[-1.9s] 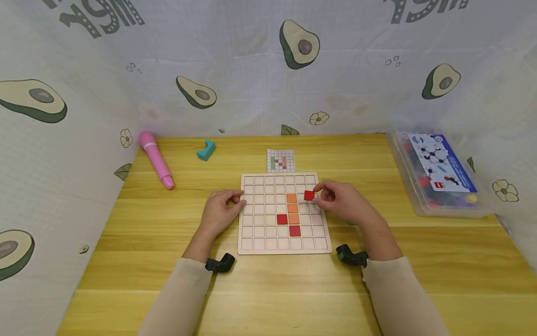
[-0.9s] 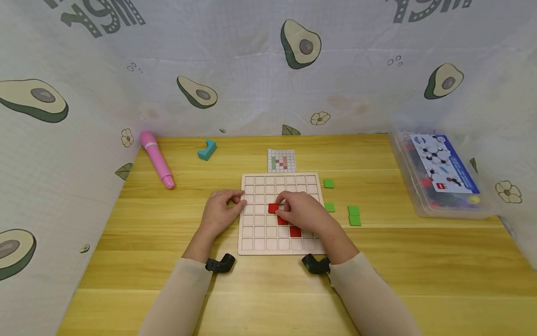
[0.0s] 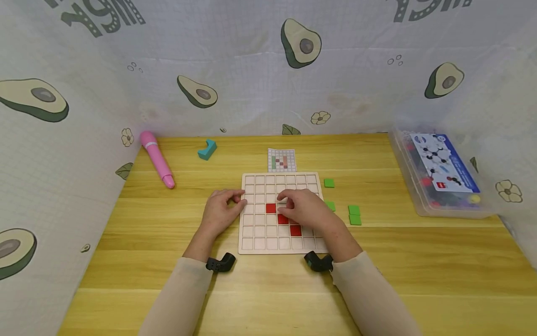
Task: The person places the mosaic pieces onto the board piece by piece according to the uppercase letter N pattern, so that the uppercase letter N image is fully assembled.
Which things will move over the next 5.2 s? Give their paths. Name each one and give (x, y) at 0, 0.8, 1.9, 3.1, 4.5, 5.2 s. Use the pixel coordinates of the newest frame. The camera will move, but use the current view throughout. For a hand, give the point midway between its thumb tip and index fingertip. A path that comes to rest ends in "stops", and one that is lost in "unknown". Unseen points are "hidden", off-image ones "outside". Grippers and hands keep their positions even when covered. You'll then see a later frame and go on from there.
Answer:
green square tile: (355, 220) hidden (349, 218) (346, 213) (342, 212) (316, 201)
green square tile: (354, 210) hidden (349, 206) (346, 201) stops
right hand: (288, 207) (337, 202) (357, 207) (360, 215) (357, 214) (332, 205)

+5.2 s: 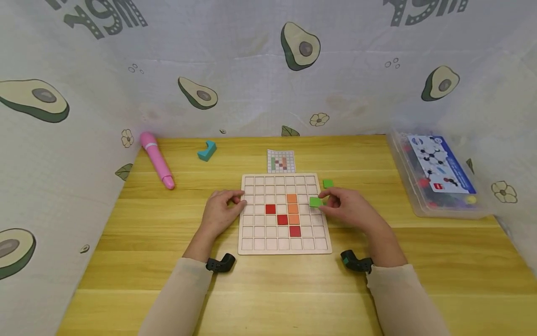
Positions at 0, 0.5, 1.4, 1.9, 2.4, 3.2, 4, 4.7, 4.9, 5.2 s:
green square tile: (315, 202) (288, 200) (262, 199) stops
right hand: (330, 206) (303, 205) (275, 201) (271, 199) (287, 198) (326, 199) (344, 205) stops

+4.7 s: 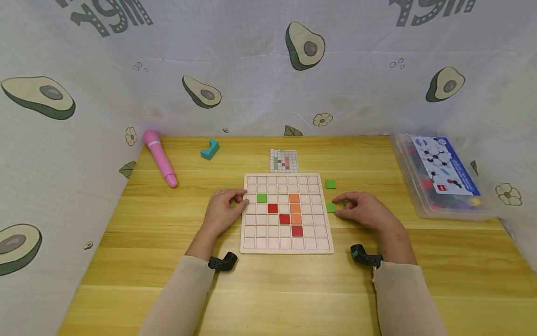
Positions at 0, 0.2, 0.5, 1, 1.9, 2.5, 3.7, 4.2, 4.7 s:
green square tile: (331, 207) (331, 208) (332, 207) (330, 204) (293, 201) (272, 207) (262, 208) stops
right hand: (346, 208) (346, 209) (346, 208) (345, 204) (306, 205) (283, 209) (276, 209) (299, 204) (325, 196)

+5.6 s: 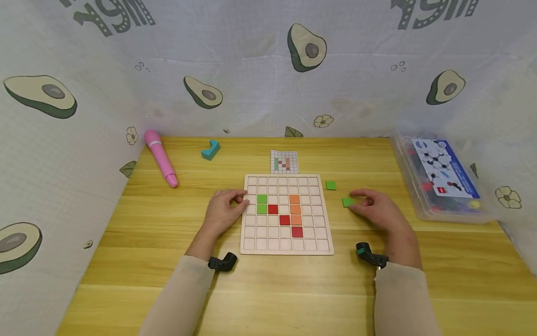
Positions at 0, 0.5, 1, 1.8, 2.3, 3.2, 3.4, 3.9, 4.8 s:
green square tile: (347, 202) (347, 202) (344, 202) (331, 199) (314, 204) (287, 212) (281, 215) (270, 219) (261, 219)
right hand: (361, 201) (362, 204) (359, 203) (347, 202) (330, 207) (301, 217) (295, 219) (284, 223) (274, 221)

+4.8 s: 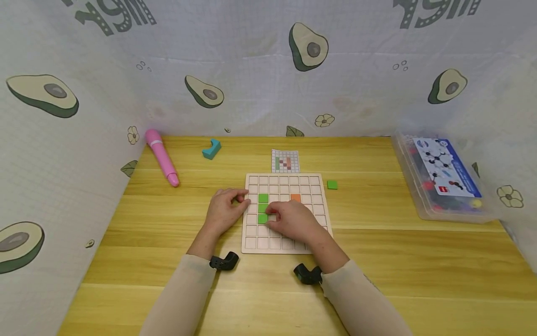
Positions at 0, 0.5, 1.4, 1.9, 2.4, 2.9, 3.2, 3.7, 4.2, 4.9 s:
green square tile: (332, 185) (332, 185) (332, 185) (332, 185) (332, 185) (332, 185) (332, 185) (331, 186) (319, 192) (296, 210)
right hand: (275, 221) (280, 219) (333, 190) (347, 185) (346, 185) (346, 186) (347, 186) (345, 188) (334, 196) (311, 216)

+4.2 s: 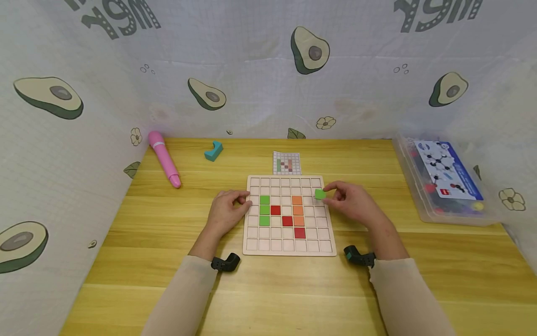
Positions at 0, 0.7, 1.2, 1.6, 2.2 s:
green square tile: (321, 194) (297, 212) (277, 230) (268, 232) (264, 231)
right hand: (335, 198) (312, 217) (289, 234) (282, 236) (277, 237)

